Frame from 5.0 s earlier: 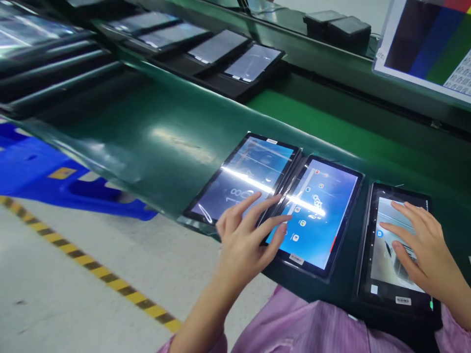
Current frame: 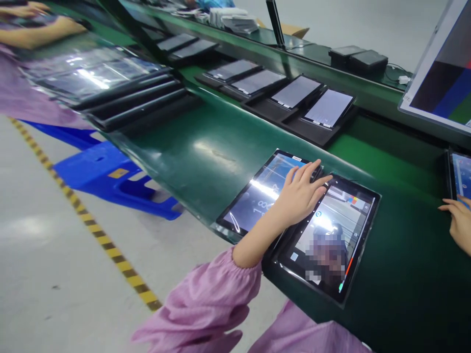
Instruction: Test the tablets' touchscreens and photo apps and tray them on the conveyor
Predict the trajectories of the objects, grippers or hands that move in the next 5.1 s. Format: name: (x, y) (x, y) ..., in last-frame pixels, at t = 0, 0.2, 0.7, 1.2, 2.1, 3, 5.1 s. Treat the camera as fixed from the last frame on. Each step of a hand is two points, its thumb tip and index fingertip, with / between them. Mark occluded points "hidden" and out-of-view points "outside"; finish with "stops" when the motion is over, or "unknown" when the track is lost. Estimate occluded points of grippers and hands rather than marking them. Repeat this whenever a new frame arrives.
black tablet in plastic film: (329, 235) (329, 235) (329, 235) (339, 234) (454, 169) outside outside
black tablet with white cable: (265, 194) (265, 194) (265, 194) (265, 194) (265, 194) (247, 183) (245, 162)
left hand: (324, 187)/(329, 178) (306, 195)/(313, 192) (292, 225)/(300, 215) (296, 283)/(303, 226) (404, 187)/(407, 163) (264, 200)/(287, 180) (298, 232)/(321, 220)
right hand: (456, 212)/(439, 209) (436, 228)/(428, 219) (425, 249)/(415, 241) (419, 261)/(406, 255) (436, 252)/(419, 244) (413, 238)/(405, 233) (453, 280)/(438, 261)

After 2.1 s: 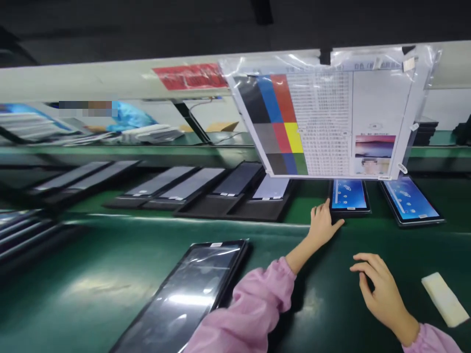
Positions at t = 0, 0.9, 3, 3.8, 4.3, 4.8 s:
black tablet with white cable: (188, 294) (136, 318) (132, 290) stops
left hand: (340, 220)/(332, 199) (175, 326)/(211, 278) (209, 346)/(232, 311) outside/(240, 352) unknown
right hand: (367, 272)/(352, 273) (358, 267)/(354, 266) (387, 293)/(374, 280) (396, 293)/(386, 284) (383, 282)/(373, 270) (363, 254)/(358, 244)

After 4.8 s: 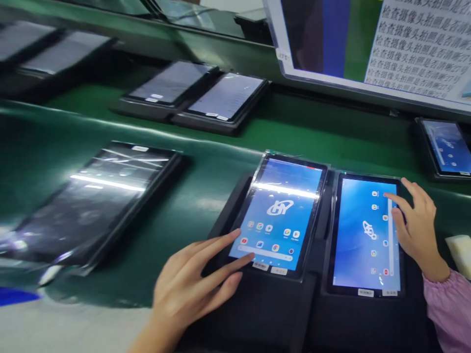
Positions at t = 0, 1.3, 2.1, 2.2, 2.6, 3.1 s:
left hand: (230, 263)/(251, 261) outside/(307, 310) (257, 188)/(268, 182) (256, 186)/(266, 181) (248, 183)/(258, 178) (246, 182)/(254, 177)
right hand: (394, 208)/(385, 196) (408, 207)/(406, 191) (407, 205)/(414, 208) (408, 206)/(414, 208) (407, 206)/(414, 208) (411, 209)/(415, 212)

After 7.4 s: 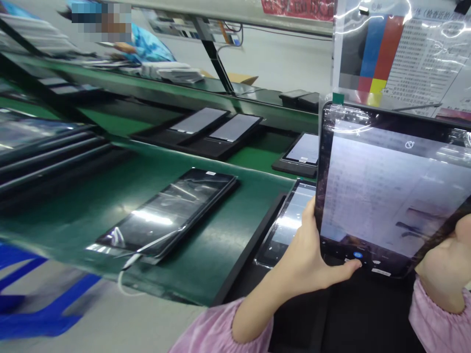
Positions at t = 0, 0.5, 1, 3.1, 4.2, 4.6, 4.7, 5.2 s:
black tablet with two labels: (288, 224) (288, 224) (288, 224) (421, 178) (412, 168) (334, 234) (318, 243) (296, 241)
black tablet with two labels: (394, 191) (394, 192) (392, 207) (378, 249) stops
left hand: (355, 259)/(320, 187) (358, 262)/(320, 189) (360, 288)/(337, 195) (377, 258)/(338, 188) (341, 261)/(343, 200) (281, 220)/(296, 225) (270, 227)/(284, 232) (254, 241)/(263, 234)
right hand: (448, 213)/(424, 190) (450, 215)/(438, 202) (446, 205)/(443, 182) outside outside (425, 200)/(434, 156) (415, 220)/(418, 180) (364, 294)/(347, 283)

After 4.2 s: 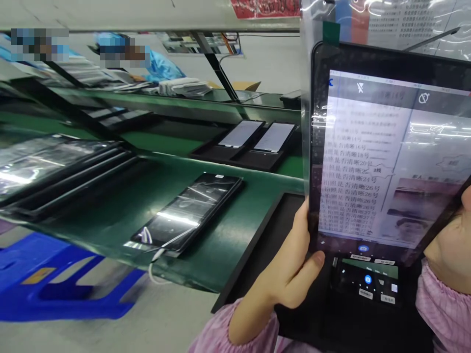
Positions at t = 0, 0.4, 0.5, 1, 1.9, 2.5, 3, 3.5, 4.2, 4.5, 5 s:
black tablet with two labels: (390, 157) (330, 227) (316, 236) (298, 235) stops
white sponge block: hidden hidden hidden (430, 242) (414, 245) (412, 243) (413, 243) (371, 229) (321, 229) (321, 229) hidden
left hand: (322, 251)/(318, 192) (274, 216)/(292, 220) (266, 222)/(282, 227) (254, 236)/(266, 230) (352, 296)/(362, 283) (362, 299)/(370, 281) (366, 306)/(370, 282) (276, 278)/(292, 268) (264, 284)/(277, 282) (273, 280)/(282, 285) (296, 201)/(301, 196)
right hand: (467, 182)/(448, 206) (407, 189)/(417, 143) (398, 210)/(399, 169) (359, 284)/(343, 273) (408, 257)/(423, 246) (408, 255)/(423, 247) (412, 258)/(425, 245) (370, 245)/(374, 235) (329, 241)/(329, 237) (331, 243)/(330, 240) (387, 271)/(393, 244)

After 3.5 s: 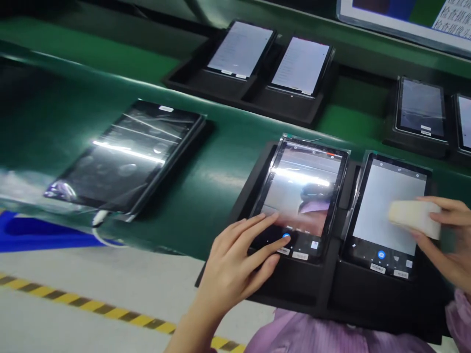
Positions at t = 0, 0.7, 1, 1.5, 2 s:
white sponge block: (414, 217) (336, 206) (338, 208) hidden hidden
left hand: (271, 250)/(292, 240) (257, 262)/(274, 256) (269, 255)/(280, 256) (293, 158)/(299, 150) (330, 144)/(322, 154)
right hand: (400, 230)/(413, 221) (343, 218)/(345, 215) (347, 222)/(348, 220) (408, 253)/(415, 223) (406, 217)/(421, 183)

